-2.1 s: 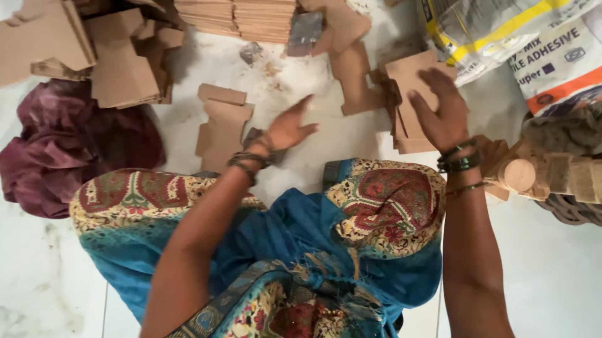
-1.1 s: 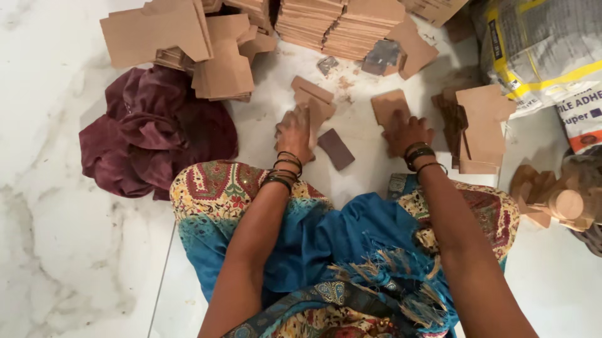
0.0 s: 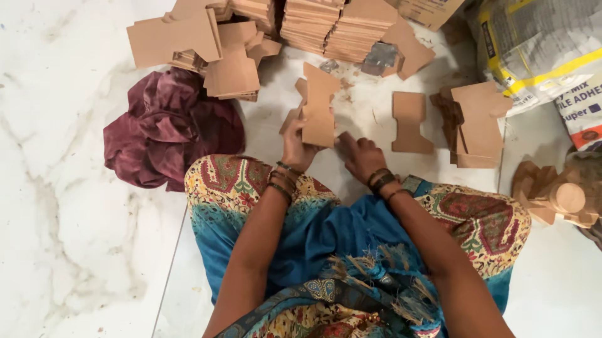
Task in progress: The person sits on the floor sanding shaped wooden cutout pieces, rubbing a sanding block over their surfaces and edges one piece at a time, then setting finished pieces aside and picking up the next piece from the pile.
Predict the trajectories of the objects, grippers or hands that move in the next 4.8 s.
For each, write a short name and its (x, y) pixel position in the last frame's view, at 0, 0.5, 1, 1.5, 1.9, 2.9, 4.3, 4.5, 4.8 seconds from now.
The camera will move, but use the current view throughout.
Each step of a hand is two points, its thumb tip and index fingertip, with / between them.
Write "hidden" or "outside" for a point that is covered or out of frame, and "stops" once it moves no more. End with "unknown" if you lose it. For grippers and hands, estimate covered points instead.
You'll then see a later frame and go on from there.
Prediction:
dark purple sanding block: (344, 146) (348, 123) hidden hidden hidden (337, 130) (370, 109) (360, 118) (365, 116)
notched wooden cutout: (319, 105) (337, 111) (386, 131) (389, 129) (378, 134) (343, 125) (349, 130) (344, 133) (347, 135)
left hand: (303, 121)/(322, 107) (315, 126)/(334, 119) (368, 155)/(344, 122) (353, 191)/(351, 182) (343, 185)/(342, 184) (323, 141)/(326, 146) (334, 147)/(339, 135) stops
right hand: (345, 160)/(343, 131) (346, 145)/(354, 120) (379, 124)/(382, 112) (389, 115)/(389, 105) (392, 121)/(378, 113) (346, 157)/(347, 131) (377, 132)/(381, 118) (371, 138)/(369, 129) (376, 133)/(375, 126)

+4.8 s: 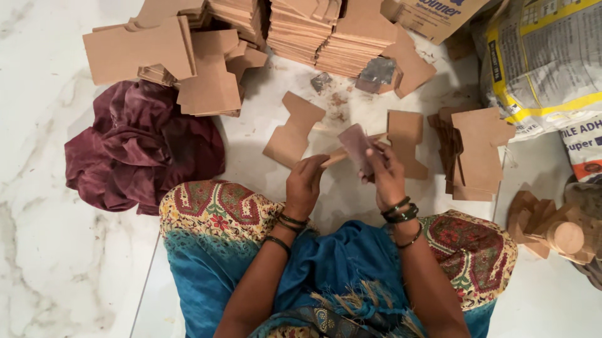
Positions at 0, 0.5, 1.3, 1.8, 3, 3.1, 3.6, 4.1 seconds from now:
dark purple sanding block: (357, 147) (342, 156) (337, 154) (374, 146) (363, 135) (368, 129) (339, 147) (337, 152)
notched wooden cutout: (337, 157) (327, 151) (324, 158) (331, 151) (326, 151) (326, 152) (320, 157) (320, 160)
left hand: (321, 168)/(325, 157) (311, 163)/(314, 149) (311, 163)/(305, 145) (304, 161)/(299, 142) (301, 158)/(293, 142) (301, 157)/(296, 142) (311, 158)/(309, 148) (315, 160)/(314, 151)
right hand: (368, 152)/(368, 143) (359, 161)/(355, 152) (349, 161)/(352, 151) (372, 145)/(385, 134) (369, 157)/(375, 131) (370, 151)/(383, 128) (355, 163)/(353, 141) (351, 167)/(350, 145)

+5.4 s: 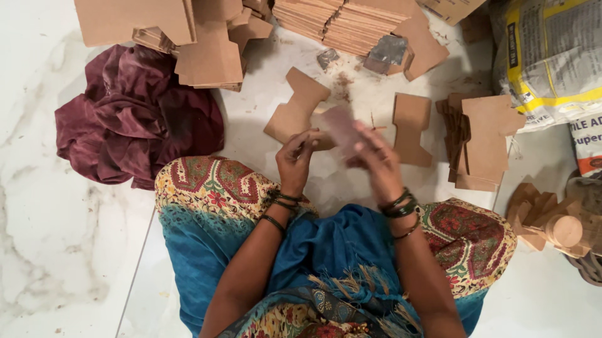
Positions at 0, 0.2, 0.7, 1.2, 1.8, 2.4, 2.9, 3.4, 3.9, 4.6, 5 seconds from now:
dark purple sanding block: (343, 131) (381, 121) (384, 115) (380, 120) (439, 86) (507, 87) (500, 88) (460, 87) (375, 111) (362, 116) (332, 148)
notched wooden cutout: (323, 142) (339, 138) (335, 139) (335, 136) (346, 150) (408, 168) (434, 116) (420, 125) (417, 121) stops
notched wooden cutout: (296, 104) (296, 104) (296, 104) (296, 104) (296, 104) (296, 104) (296, 104) (296, 104) (296, 103) (314, 119) (325, 115)
left hand: (312, 143)/(312, 133) (313, 140)/(314, 130) (311, 139)/(307, 127) (310, 137)/(303, 124) (302, 132)/(305, 129) (357, 116)/(364, 123) (417, 105)/(406, 83) (383, 148)/(392, 127) (291, 136)/(258, 96) (313, 160)/(279, 109) (320, 158)/(299, 108)
right hand: (360, 147)/(359, 126) (395, 134)/(393, 120) (383, 132)/(392, 117) (372, 132)/(368, 132) (428, 115)/(425, 112) (498, 112)/(489, 110) (492, 109)/(484, 108) (452, 108)/(446, 106) (383, 131)/(387, 122) (375, 134)/(379, 125) (346, 160)/(345, 149)

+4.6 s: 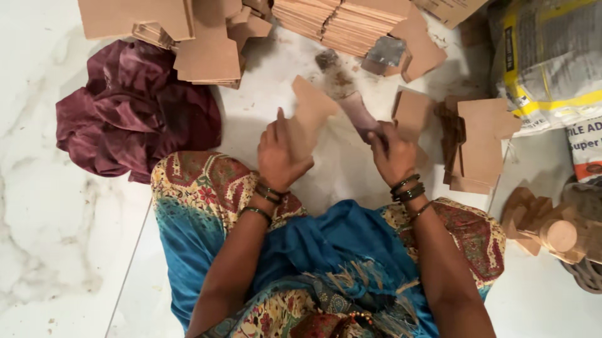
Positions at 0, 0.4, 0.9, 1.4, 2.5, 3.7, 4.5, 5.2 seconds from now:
dark purple sanding block: (359, 116) (329, 148) (338, 127) (365, 121) (323, 145) (361, 132) (315, 147) (376, 110)
notched wooden cutout: (309, 116) (320, 113) (316, 130) (323, 129) (339, 114) (312, 115) (325, 130) (323, 119)
left hand: (310, 160)/(277, 108) (317, 158)/(297, 107) (306, 142)/(284, 113) (302, 132)/(305, 120) (306, 132)/(310, 118) (293, 128)/(306, 118) (301, 124)/(315, 141) (305, 126)/(308, 127)
right hand: (372, 135)/(376, 126) (344, 160)/(343, 150) (348, 146)/(352, 142) (365, 138)/(369, 137) (339, 159)/(332, 161) (366, 148)/(373, 140) (329, 179)/(320, 146) (385, 133)/(389, 104)

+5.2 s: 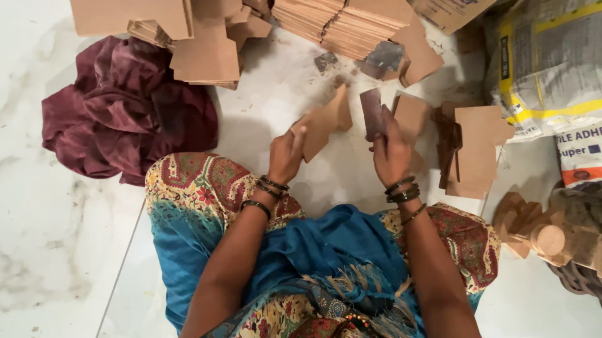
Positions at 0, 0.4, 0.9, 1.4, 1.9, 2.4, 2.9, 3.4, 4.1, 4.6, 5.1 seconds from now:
dark purple sanding block: (373, 114) (358, 120) (361, 126) (355, 134) (381, 125) (380, 121) (383, 123) (385, 127) (355, 132) (360, 130) (345, 155)
notched wooden cutout: (323, 123) (337, 128) (344, 133) (341, 138) (341, 132) (341, 130) (341, 129) (339, 128) (332, 131) (334, 129) (342, 125)
left hand: (302, 128)/(304, 128) (323, 144)/(327, 121) (328, 150)/(334, 130) (326, 152)/(333, 137) (320, 153)/(335, 138) (319, 153)/(336, 138) (316, 153)/(333, 137) (317, 152)/(332, 135) (316, 149)/(327, 132) (318, 149)/(324, 134) (319, 149)/(316, 136)
right hand: (381, 136)/(386, 108) (367, 142)/(368, 114) (371, 152)/(371, 124) (370, 155)/(367, 129) (395, 143)/(394, 117) (392, 141)/(392, 114) (396, 142)/(397, 116) (399, 146)/(397, 121) (368, 149)/(370, 121) (378, 146)/(375, 124) (362, 173)/(357, 148)

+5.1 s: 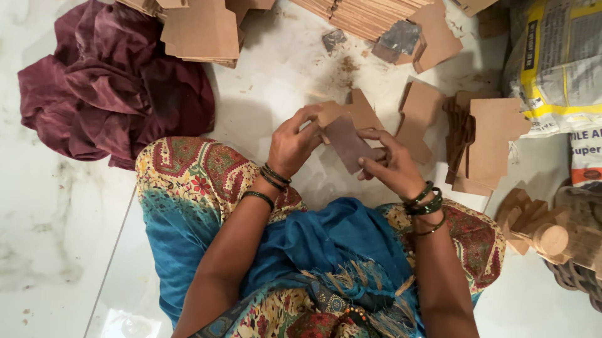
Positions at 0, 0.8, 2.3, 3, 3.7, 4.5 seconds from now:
dark purple sanding block: (349, 144) (366, 138) (355, 118) (332, 111) (325, 115) (418, 93)
notched wooden cutout: (348, 112) (341, 111) (322, 120) (326, 97) (323, 87) (355, 120)
left hand: (322, 136)/(319, 123) (316, 131)/(311, 125) (299, 116)/(302, 109) (282, 101)/(298, 98) (275, 99)/(290, 90) (309, 131)/(325, 119)
right hand: (365, 163)/(362, 136) (385, 154)/(381, 123) (367, 134)/(367, 120) (343, 146)/(330, 118) (341, 149)/(321, 124) (414, 116)/(425, 100)

